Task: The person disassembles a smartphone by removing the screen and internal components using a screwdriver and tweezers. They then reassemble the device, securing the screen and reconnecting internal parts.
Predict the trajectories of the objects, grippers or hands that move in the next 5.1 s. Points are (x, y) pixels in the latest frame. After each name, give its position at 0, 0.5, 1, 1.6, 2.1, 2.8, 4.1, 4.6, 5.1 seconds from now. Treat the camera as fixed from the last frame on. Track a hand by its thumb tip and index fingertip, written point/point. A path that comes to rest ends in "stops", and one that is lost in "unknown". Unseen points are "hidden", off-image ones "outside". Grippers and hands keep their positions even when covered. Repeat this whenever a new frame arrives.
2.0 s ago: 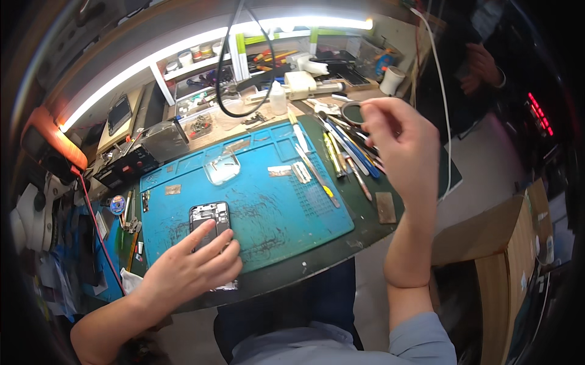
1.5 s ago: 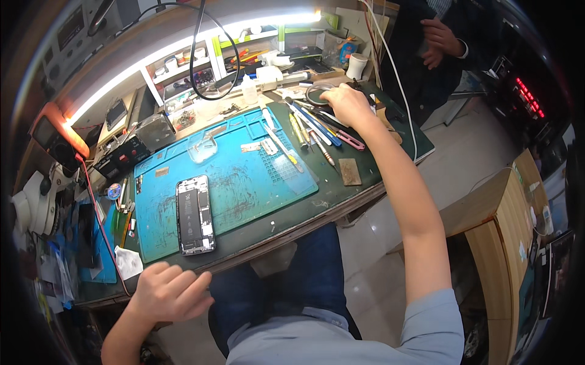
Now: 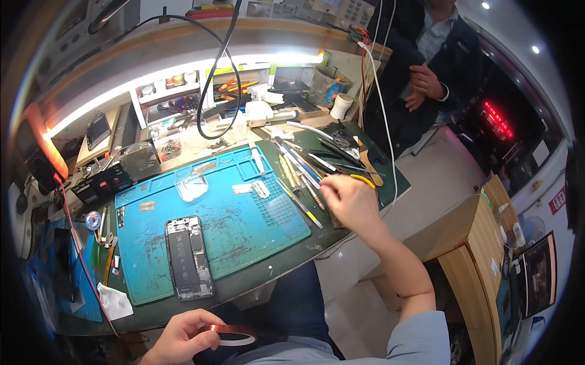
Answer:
roll of amber tape: (230, 335) (184, 334) (170, 327) (171, 327) (180, 327) (223, 301) (240, 293) (236, 287) (236, 289)
small scissors: hidden hidden hidden hidden hidden (308, 266) (280, 300) (284, 292) (285, 293)
left hand: (211, 334)/(217, 326) (154, 320)/(167, 315) (137, 305)/(152, 308) (138, 306)/(152, 308) (144, 311)/(162, 309) (193, 319)/(199, 302) (228, 300)/(224, 275) (222, 298)/(219, 278) (223, 296)/(222, 280)
right hand: (321, 192)/(325, 187) (341, 157)/(340, 154) (357, 168)/(358, 168) (325, 170)/(326, 168) (338, 188)/(338, 182) (276, 279)/(273, 250) (247, 298)/(238, 277) (252, 292)/(248, 274) (250, 300)/(242, 283)

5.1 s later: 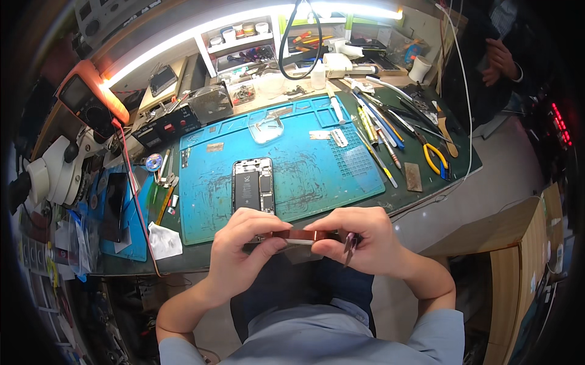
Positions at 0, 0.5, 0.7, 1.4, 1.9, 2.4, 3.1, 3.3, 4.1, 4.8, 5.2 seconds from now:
roll of amber tape: (299, 237) (306, 210) (308, 203) (305, 212) (303, 212) (301, 210) (302, 177) (302, 169) (309, 185) (307, 183) (339, 116)
small scissors: (350, 248) (329, 259) (317, 264) (313, 272) (311, 264) (307, 259) (302, 217) (301, 203) (327, 179) (326, 176) (339, 136)
left hand: (284, 243)/(287, 226) (283, 226)/(276, 204) (283, 226)/(275, 211) (276, 227)/(272, 222) (276, 220)/(267, 203) (269, 211)/(259, 193) (270, 173)/(280, 161) (272, 161)/(284, 143) (288, 159)/(307, 138) (292, 159)/(311, 111) (246, 142)/(237, 87)
right hand: (312, 251)/(308, 231) (306, 247)/(303, 228) (302, 241)/(301, 227) (303, 249)/(297, 232) (291, 244)/(295, 226) (286, 242)/(290, 224) (284, 203)/(293, 198) (284, 196)/(292, 187) (318, 192)/(321, 169) (311, 188)/(317, 170) (343, 147)/(346, 133)

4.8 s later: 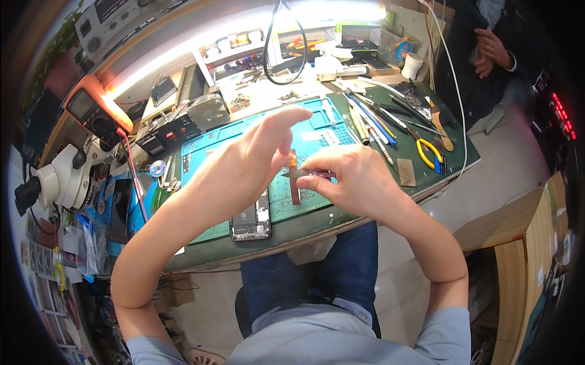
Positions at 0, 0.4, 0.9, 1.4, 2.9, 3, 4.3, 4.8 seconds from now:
roll of amber tape: (294, 180) (328, 117) (361, 129) stops
small scissors: (313, 173) (328, 136) (339, 128) stops
left hand: (280, 159)/(293, 112) (239, 145)/(229, 95) (239, 176)/(218, 134) (236, 172)/(222, 135) (243, 163)/(225, 137) (244, 163)/(225, 137) (242, 165)/(229, 142) (241, 166)/(231, 142)
right hand: (301, 186)/(308, 169) (334, 147)/(336, 133) (251, 167)/(280, 178) (245, 169)/(260, 184) (258, 160)/(274, 155) (258, 160)/(275, 155) (263, 160)/(277, 151) (266, 164)/(282, 155)

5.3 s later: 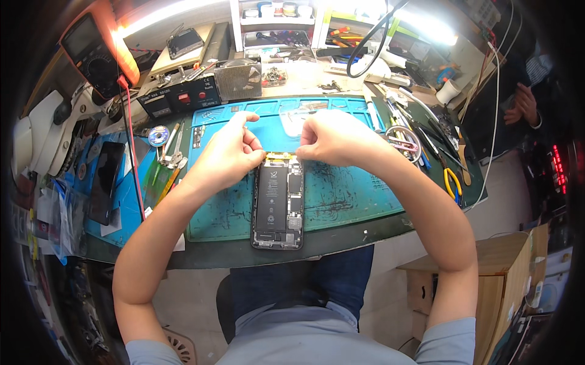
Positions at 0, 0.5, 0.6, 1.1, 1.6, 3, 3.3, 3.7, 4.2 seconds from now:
opened smartphone: (278, 201) (278, 201) (278, 201) (278, 201) (278, 201) (274, 184) stops
roll of amber tape: (402, 145) (402, 145) (402, 145) (402, 145) (402, 145) (402, 143) (409, 139) (397, 271) hidden
small scissors: (400, 143) (400, 143) (400, 143) (400, 143) (400, 143) (401, 161) (410, 152) (394, 302) hidden
left hand: (263, 153)/(256, 121) (264, 152)/(257, 121) (263, 152)/(257, 118) (262, 152)/(255, 121) (234, 183)/(257, 161) (265, 205)/(278, 150) (263, 202)/(274, 151) (251, 190)/(269, 138) (249, 177)/(261, 129)
right hand: (301, 152)/(309, 145) (321, 176)/(298, 158) (322, 176)/(299, 158) (321, 176)/(298, 159) (364, 163)/(345, 147) (400, 169)/(404, 160) (416, 154)/(419, 152) (396, 299)/(402, 302) (365, 240)/(367, 240)

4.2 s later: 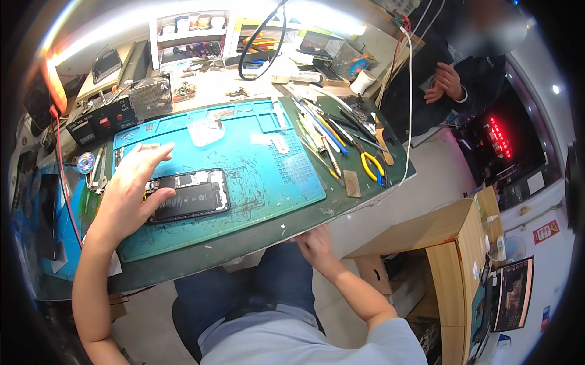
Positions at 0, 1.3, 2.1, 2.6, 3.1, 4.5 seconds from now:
precision screwdriver with copper grip: (333, 160) (303, 145) (233, 150) (232, 150) (231, 157) (228, 148)
left hand: (166, 193)/(170, 144) (192, 232)/(188, 174) (136, 179)/(146, 167) (143, 174)/(143, 153) (146, 176)/(145, 154) (187, 244)/(183, 171)
right hand: (296, 237)/(297, 237) (294, 147)/(298, 125) (228, 159)/(222, 121) (228, 159)/(220, 121) (224, 170)/(217, 134) (224, 158)/(209, 119)

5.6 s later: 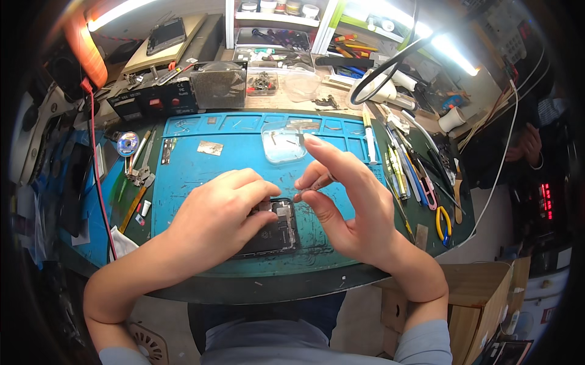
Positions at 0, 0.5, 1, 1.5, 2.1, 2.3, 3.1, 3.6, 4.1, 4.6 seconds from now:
precision screwdriver with copper grip: (313, 186) (314, 196) (303, 200) (294, 208) hidden hidden hidden (314, 195) (307, 205) hidden
left hand: (269, 215)/(274, 199) (277, 220)/(279, 211) (275, 225)/(282, 214) (278, 224)/(282, 217) (293, 212)/(307, 158) (292, 214)/(307, 160) (293, 218)/(301, 181) (279, 219)/(276, 206) (280, 216)/(279, 210) (290, 237)/(300, 218)
right hand: (306, 194)/(300, 139) (312, 195)/(309, 142) (300, 205)/(288, 161) (297, 217)/(284, 183) (303, 209)/(283, 175) (301, 212)/(280, 174) (300, 203)/(281, 162) (319, 189)/(323, 134) (304, 203)/(290, 157) (302, 222)/(286, 189)

